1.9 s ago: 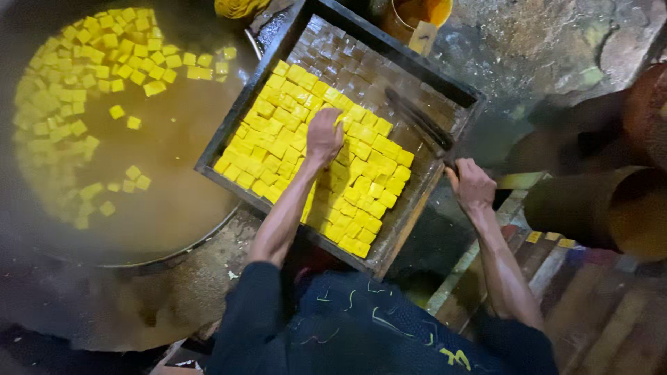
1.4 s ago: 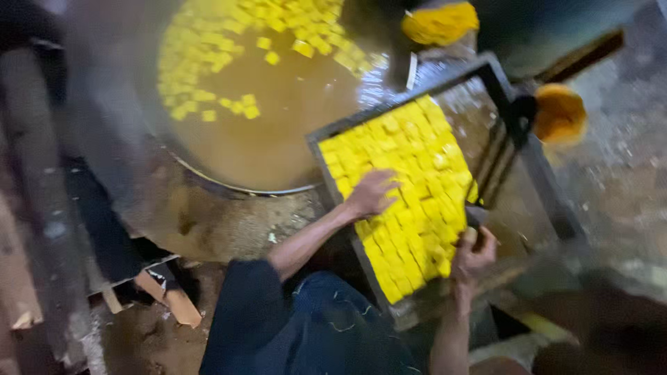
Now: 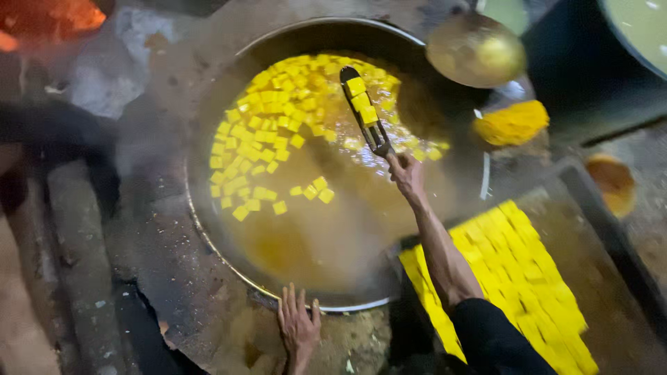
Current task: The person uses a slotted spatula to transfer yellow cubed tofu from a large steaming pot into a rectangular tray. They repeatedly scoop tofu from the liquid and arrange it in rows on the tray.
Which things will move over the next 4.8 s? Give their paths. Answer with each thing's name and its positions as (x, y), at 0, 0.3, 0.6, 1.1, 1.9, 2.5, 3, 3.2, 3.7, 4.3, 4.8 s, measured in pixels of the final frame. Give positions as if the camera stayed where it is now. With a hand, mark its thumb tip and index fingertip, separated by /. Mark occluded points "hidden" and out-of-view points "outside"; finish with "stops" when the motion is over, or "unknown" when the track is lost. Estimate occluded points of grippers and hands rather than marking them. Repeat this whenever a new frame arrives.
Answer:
black slotted spatula: (371, 125) (499, 238) outside outside outside (425, 196) (423, 157) (415, 155) (357, 140) (319, 186) (320, 197)
row of three yellow tofu cubes: (362, 101) (470, 201) (607, 340) (611, 348) (611, 348) hidden hidden hidden hidden hidden hidden
left hand: (314, 303)/(299, 291) (315, 303)/(304, 294) (369, 297)/(362, 284) (588, 352)/(593, 336) outside/(565, 370) (318, 304)/(298, 290) (321, 303)/(305, 291) (321, 304)/(305, 291) (321, 303)/(306, 289) (322, 297)/(308, 287) (328, 300)/(308, 285)
right hand: (389, 157)/(391, 163) (529, 289)/(527, 289) outside outside outside (449, 193)/(452, 195) (422, 169)/(435, 170) (426, 170)/(438, 169) (368, 160)/(371, 159) (342, 199)/(351, 201) (347, 215)/(355, 216)

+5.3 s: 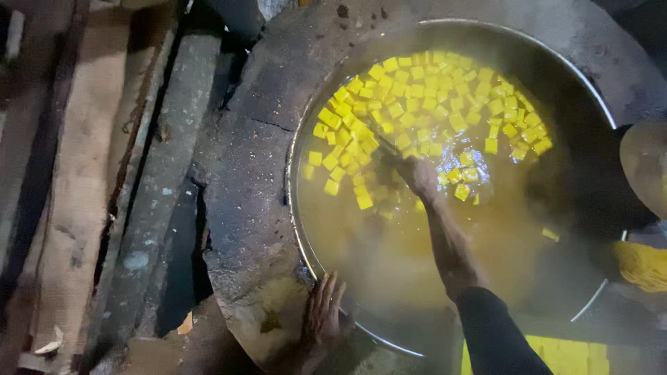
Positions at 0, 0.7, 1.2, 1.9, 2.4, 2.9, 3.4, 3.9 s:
black slotted spatula: (388, 148) (419, 204) (441, 163) outside outside outside (479, 226) (475, 177)
row of four yellow tofu cubes: hidden (413, 193) (429, 135) (614, 374) (596, 360) stops
left hand: (358, 312)/(341, 282) (356, 311)/(342, 283) (352, 302)/(336, 277) (425, 345)/(426, 330) outside outside (351, 294)/(339, 267) (349, 301)/(337, 275)
right hand: (399, 169)/(403, 167) (427, 228)/(435, 230) (444, 200)/(438, 206) outside outside outside (489, 253)/(497, 261) (472, 193)/(484, 192)

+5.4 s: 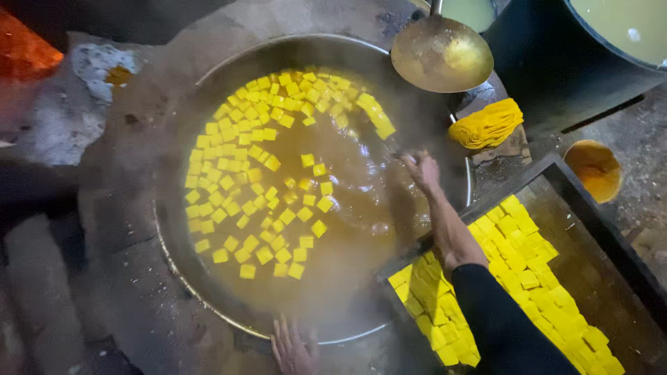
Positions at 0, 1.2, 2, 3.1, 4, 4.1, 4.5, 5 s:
black slotted spatula: (388, 140) (613, 312) outside (392, 166) (349, 138) (347, 146) (497, 249) outside
row of yellow tofu cubes: (375, 116) (593, 303) (593, 303) hidden hidden hidden hidden hidden
pair of yellow tofu cubes: hidden hidden hidden hidden (333, 113) (329, 119) (486, 214) outside
left hand: (314, 328)/(292, 315) (508, 321)/(508, 304) (508, 330)/(516, 316) (286, 327)/(270, 314) (290, 330)/(273, 317) (293, 330)/(275, 314) (312, 315)/(299, 303) (414, 330)/(411, 317)
right hand: (403, 155)/(411, 153) (624, 363)/(638, 366) outside (399, 184)/(416, 191) (367, 161)/(371, 166) (368, 169)/(373, 175) (512, 288)/(515, 286) outside

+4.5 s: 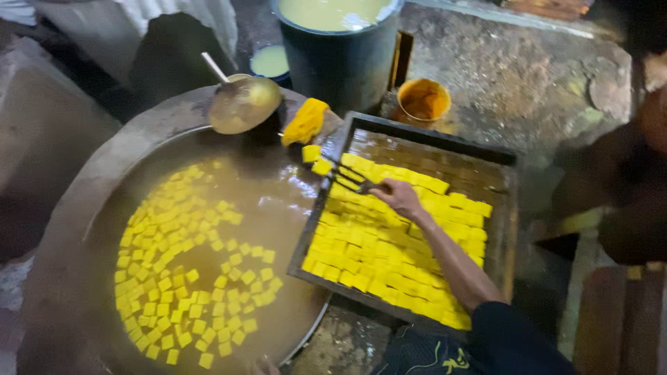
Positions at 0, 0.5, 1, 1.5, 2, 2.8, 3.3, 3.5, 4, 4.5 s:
black slotted spatula: (344, 175) (518, 184) (525, 181) (520, 179) (516, 167) (489, 179) (190, 247) (212, 238) (219, 211) (173, 218)
pair of yellow tofu cubes: (317, 159) (502, 161) (505, 160) (493, 164) (461, 172) hidden hidden hidden hidden hidden
left hand: (267, 329)/(253, 329) (338, 274)/(329, 267) (376, 255)/(372, 249) (417, 225)/(413, 218) (445, 171)/(447, 159) (342, 251)/(330, 245) (252, 349)/(232, 351) (261, 353)/(236, 353) (265, 354)/(248, 355) (252, 331)/(235, 329)
right hand: (371, 192)/(378, 189) (551, 214)/(557, 215) (560, 210)/(563, 209) (558, 196)/(563, 192) (551, 192)/(564, 187) (518, 215)/(520, 217) (251, 256)/(264, 246) (247, 246)/(256, 242) (232, 224)/(241, 221) (210, 225)/(218, 229)

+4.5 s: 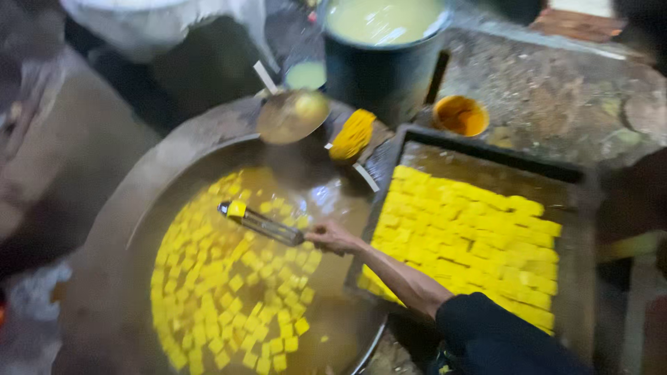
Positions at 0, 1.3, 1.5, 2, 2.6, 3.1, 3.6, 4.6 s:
black slotted spatula: (271, 227) (646, 253) (664, 280) (635, 238) (310, 259) (283, 259) (247, 258) (318, 234)
single yellow tofu cube: (237, 209) (560, 221) hidden hidden hidden hidden hidden hidden
left hand: (336, 353)/(316, 349) (558, 234)/(557, 215) (550, 228)/(544, 215) (456, 288)/(441, 279) outside outside outside outside
right hand: (307, 237)/(309, 242) outside outside (659, 285)/(655, 289) (338, 259)/(349, 250) (299, 264)/(308, 254) (256, 264)/(264, 256) (359, 240)/(366, 236)

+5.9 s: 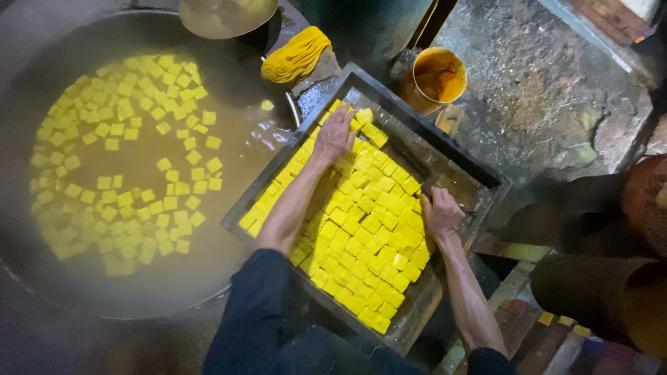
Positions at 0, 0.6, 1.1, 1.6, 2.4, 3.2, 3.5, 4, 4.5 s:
black slotted spatula: (409, 165) (415, 153) (421, 169) (449, 205) (385, 159) (184, 150) (222, 166) (166, 156) (276, 127)
scoop of yellow tofu cubes: hidden hidden hidden hidden hidden hidden hidden (148, 137) (258, 101)
left hand: (351, 136)/(346, 114) (346, 124)/(347, 115) (366, 115)/(364, 107) (349, 109)/(349, 105) (183, 282)/(169, 277) (155, 326)/(131, 326) (158, 324)/(130, 322) (156, 325)/(131, 321) (165, 310)/(142, 307)
right hand: (422, 199)/(432, 195) (428, 193)/(440, 191) (435, 211)/(447, 205) (457, 249)/(469, 246) (394, 176)/(404, 171) (210, 162)/(229, 156) (233, 172)/(249, 165) (176, 172)/(186, 177) (294, 158)/(303, 156)

